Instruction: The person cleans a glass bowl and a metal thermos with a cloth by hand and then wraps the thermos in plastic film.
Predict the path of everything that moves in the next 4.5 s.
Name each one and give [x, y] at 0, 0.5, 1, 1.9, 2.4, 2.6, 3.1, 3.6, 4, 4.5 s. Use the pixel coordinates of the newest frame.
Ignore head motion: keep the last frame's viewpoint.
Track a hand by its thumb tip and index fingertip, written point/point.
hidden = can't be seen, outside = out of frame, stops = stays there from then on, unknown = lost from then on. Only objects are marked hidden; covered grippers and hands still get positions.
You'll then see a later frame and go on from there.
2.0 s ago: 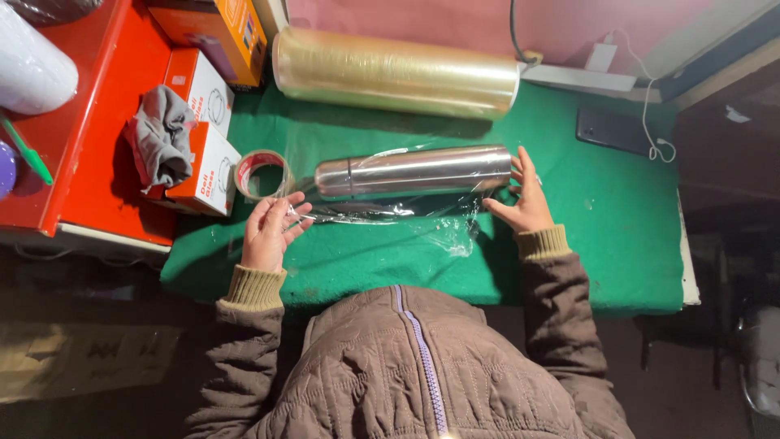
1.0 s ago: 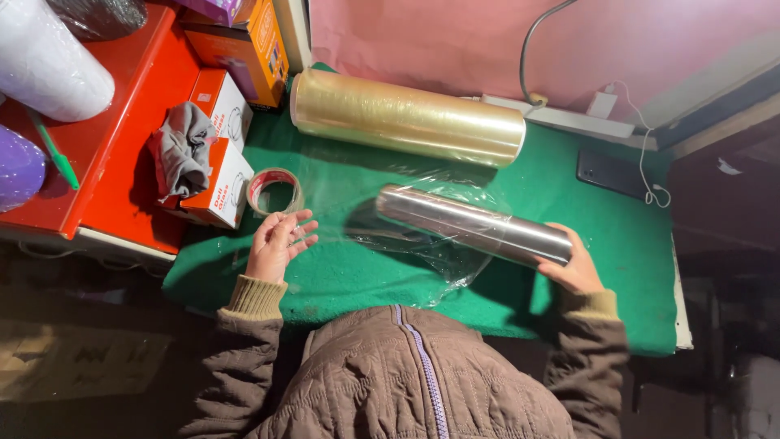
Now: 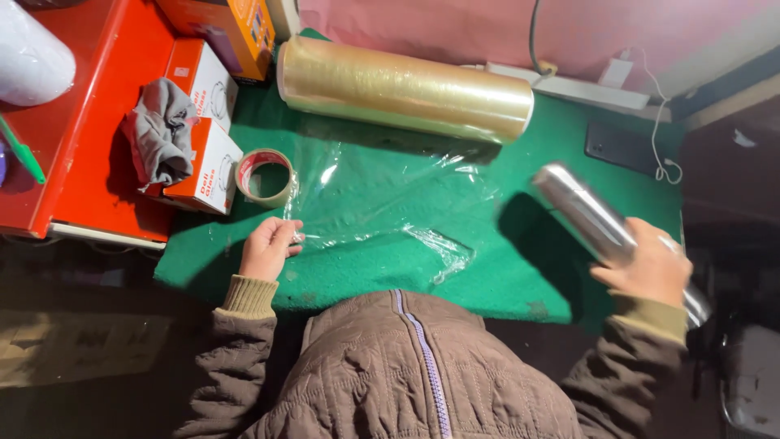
stainless steel thermos: [615, 240] [634, 208] [609, 186] [664, 162] stops
roll of packing tape: [266, 178] [275, 184] [269, 173] hidden hidden hidden hidden outside stops
roll of plastic film: [405, 90] [405, 90] [405, 90] [405, 90] [405, 90] [405, 90] [405, 90] [426, 73] [426, 50] [425, 45]
left hand: [287, 223]/[295, 226] [294, 209]/[269, 187] [287, 194]/[284, 197] unknown
right hand: [596, 268]/[629, 223] [632, 226]/[681, 211] [591, 192]/[656, 171] [608, 239]/[699, 248] [522, 209]/[566, 199] [527, 215]/[571, 204] [460, 184]/[475, 137] [430, 149]/[444, 95] [434, 88]/[450, 32] [439, 86]/[458, 19]

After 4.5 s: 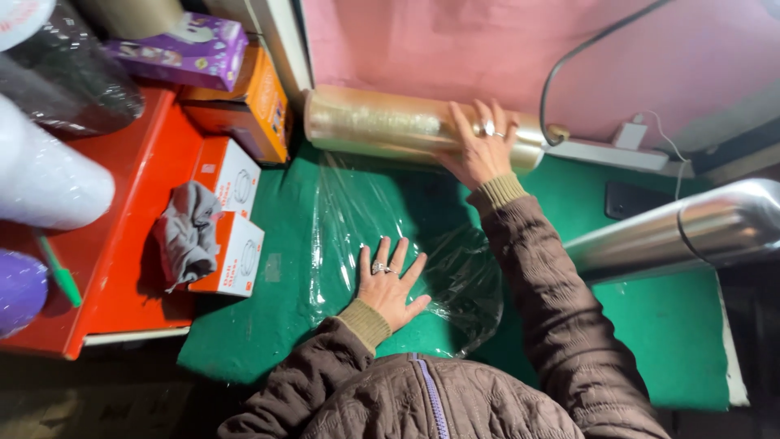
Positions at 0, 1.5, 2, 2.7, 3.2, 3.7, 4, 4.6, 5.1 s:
roll of plastic film: [423, 129] [416, 112] [417, 151] stops
left hand: [426, 299]/[422, 254] [413, 303]/[409, 254] [340, 304]/[312, 275] [302, 290]/[296, 294] [301, 294]/[303, 297] [295, 308]/[298, 323] [300, 327]/[304, 342] [306, 342]/[287, 344] [427, 313]/[399, 257]
right hand: [439, 162]/[452, 106] [442, 155]/[439, 77] [479, 282]/[493, 267] [483, 328]/[491, 332] [482, 351]/[489, 357] [490, 362]/[497, 370] [496, 379]/[505, 383] [537, 410]/[539, 395] [435, 250]/[430, 203]

